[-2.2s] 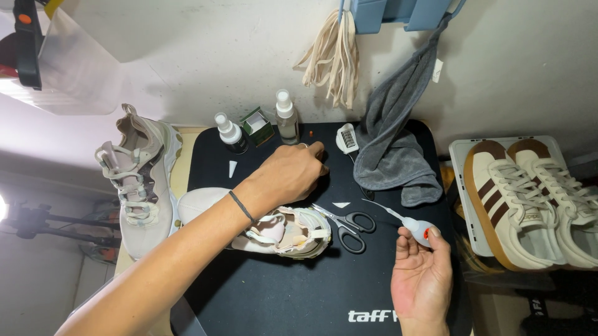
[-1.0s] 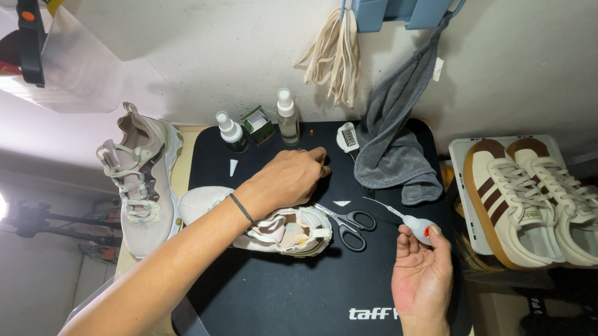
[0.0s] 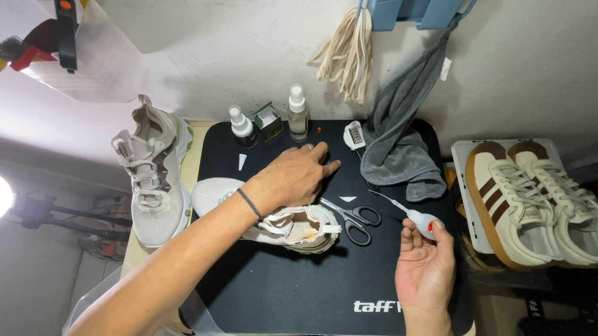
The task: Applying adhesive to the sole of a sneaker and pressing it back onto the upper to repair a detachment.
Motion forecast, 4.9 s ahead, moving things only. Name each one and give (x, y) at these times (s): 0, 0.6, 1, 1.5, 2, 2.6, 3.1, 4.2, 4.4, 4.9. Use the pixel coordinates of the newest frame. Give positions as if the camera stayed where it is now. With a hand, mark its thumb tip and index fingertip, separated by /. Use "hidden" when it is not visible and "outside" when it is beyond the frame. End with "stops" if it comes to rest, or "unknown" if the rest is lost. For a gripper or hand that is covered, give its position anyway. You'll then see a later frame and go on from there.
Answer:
beige Nike sneaker: (265, 217) (265, 217) (265, 217) (265, 217) (265, 217) (265, 217) (265, 217) (258, 221) (256, 226) (250, 222)
glue bottle with thin nozzle: (424, 224) (422, 225) (422, 227) (421, 234) (413, 227) (370, 205) (364, 203) (401, 239) (400, 247) (398, 246)
left hand: (320, 184)/(340, 161) (315, 176)/(306, 176) (304, 187)/(295, 194) (288, 189)/(293, 195) (288, 193)/(286, 202) (317, 195)/(313, 194) (297, 170)/(286, 189) (297, 250)/(288, 248) (295, 252)/(286, 254) (293, 239)/(287, 245)
right hand: (438, 224)/(431, 222) (435, 226)/(430, 224) (434, 229)/(431, 225) (433, 235)/(430, 233) (425, 227)/(420, 225) (381, 208)/(378, 205) (373, 207)/(368, 202) (417, 237)/(405, 231) (413, 247)/(403, 233) (408, 248)/(402, 234)

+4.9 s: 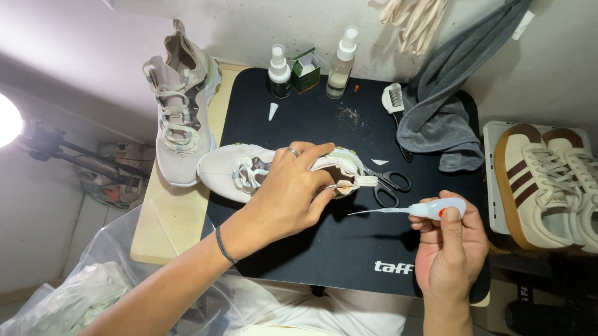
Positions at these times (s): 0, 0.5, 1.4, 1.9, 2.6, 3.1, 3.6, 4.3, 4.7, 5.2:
glue bottle with thin nozzle: (438, 208) (431, 213) (427, 212) (430, 212) (433, 208) (438, 208) (438, 208) (434, 206) (431, 204) (423, 203)
left hand: (331, 190)/(323, 196) (327, 195)/(311, 203) (323, 197)/(317, 198) (319, 206)/(308, 203) (326, 189)/(309, 193) (327, 181)/(309, 185) stops
right hand: (450, 209)/(442, 196) (438, 215)/(435, 201) (436, 213)/(432, 206) (440, 212)/(432, 209) (442, 208)/(434, 207) (450, 206)/(440, 206) (452, 209)/(442, 205) (447, 206)/(437, 202) (445, 204)/(435, 195) (438, 203)/(430, 192)

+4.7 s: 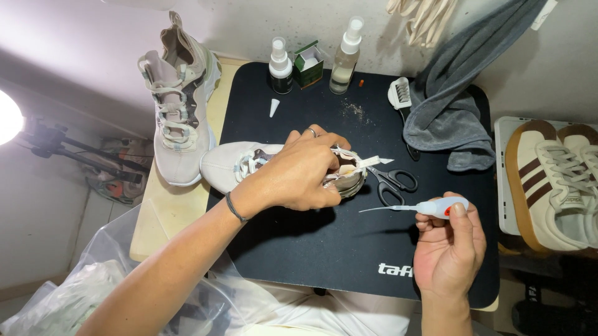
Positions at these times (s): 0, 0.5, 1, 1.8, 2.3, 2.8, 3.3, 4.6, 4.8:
left hand: (331, 190)/(314, 193) (333, 186)/(314, 191) (325, 203)/(313, 194) (326, 189)/(313, 198) (326, 197)/(312, 199) (322, 193)/(310, 199) (328, 194)/(311, 199) (354, 194)/(333, 183) (359, 184)/(342, 186)

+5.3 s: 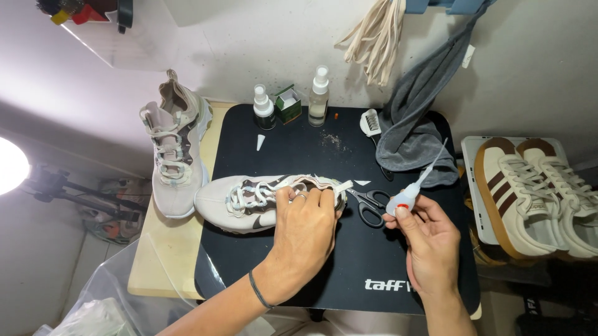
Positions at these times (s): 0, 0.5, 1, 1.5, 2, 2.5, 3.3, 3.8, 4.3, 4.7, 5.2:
beige Nike sneaker: (269, 203) (276, 214) (275, 213) (275, 215) (278, 206) (299, 210) (328, 248) (317, 243) (317, 240) (321, 240) (328, 241)
glue bottle with thin nozzle: (404, 199) (362, 165) stops
left hand: (332, 203)/(326, 215) (314, 238)/(317, 266) (312, 244)/(316, 270) (315, 255)/(319, 259) (320, 239)/(316, 244) (325, 208)/(328, 187) (346, 223)/(333, 167) (324, 215)/(305, 169) (319, 212)/(303, 169) (326, 206)/(309, 171) (325, 215)/(318, 171)
right hand: (399, 211)/(402, 194) (360, 172)/(367, 170) (371, 178)/(390, 169) (337, 231)/(327, 207) (343, 218)/(326, 197) (352, 232)/(349, 174) (366, 197)/(336, 176) (347, 203)/(336, 191) (336, 210)/(338, 196) (342, 203)/(348, 212) (344, 201)/(349, 198)

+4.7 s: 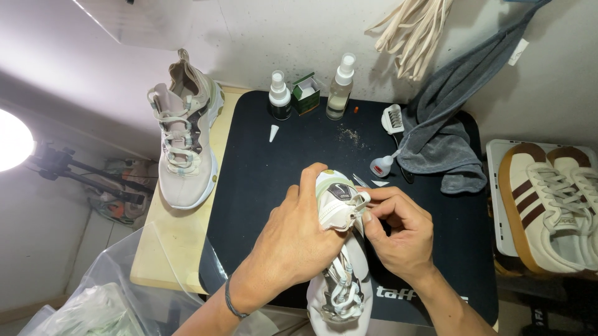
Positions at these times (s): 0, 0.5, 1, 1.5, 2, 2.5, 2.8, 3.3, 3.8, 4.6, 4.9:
beige Nike sneaker: (339, 250) (347, 252) (344, 250) (341, 251) (341, 251) (340, 253) (340, 251) (341, 254) (341, 253) (335, 239) (335, 239)
left hand: (348, 216)/(329, 173) (347, 226)/(340, 174) (354, 220)/(344, 169) (351, 218)/(341, 165) (326, 230)/(339, 158) (347, 222)/(350, 170) (349, 221)/(348, 168) (348, 243)/(332, 154) (348, 226)/(333, 159) (335, 210)/(305, 155) (336, 214)/(304, 155)
right hand: (364, 211)/(369, 221) (367, 209)/(372, 206) (370, 212)/(373, 210) (366, 217)/(369, 211) (368, 217)/(368, 209) (362, 226)/(359, 216) (363, 229)/(358, 213) (361, 231)/(366, 210) (363, 225)/(370, 208) (357, 228)/(350, 200) (359, 227)/(353, 205)

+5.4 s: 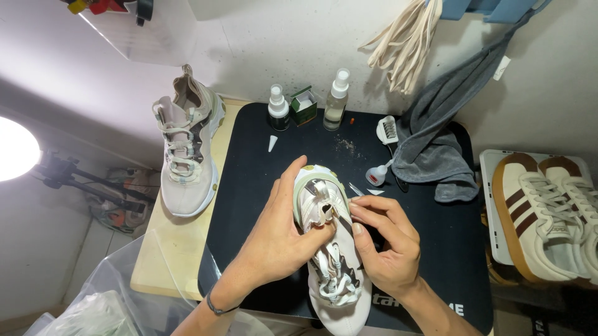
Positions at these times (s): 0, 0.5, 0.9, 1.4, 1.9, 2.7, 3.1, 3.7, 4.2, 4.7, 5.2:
beige Nike sneaker: (333, 247) (332, 251) (329, 246) (314, 245) (311, 251) (317, 237) (329, 253) (332, 231) (329, 236) (331, 253) (336, 251)
left hand: (330, 224)/(304, 158) (333, 221)/(319, 164) (312, 203)/(299, 159) (300, 189)/(294, 148) (298, 197)/(306, 157) (274, 200)/(263, 157) (269, 206)/(287, 189) (258, 220)/(261, 227) (267, 257)/(261, 266) (365, 244)/(346, 198) (340, 228)/(326, 233)
right hand: (356, 225)/(352, 208) (358, 229)/(360, 203) (355, 216)/(342, 197) (345, 224)/(331, 207) (339, 232)/(322, 222) (350, 231)/(327, 204) (363, 224)/(329, 213) (376, 248)/(351, 192) (365, 239)/(357, 187) (377, 252)/(354, 210) (380, 249)/(352, 204)

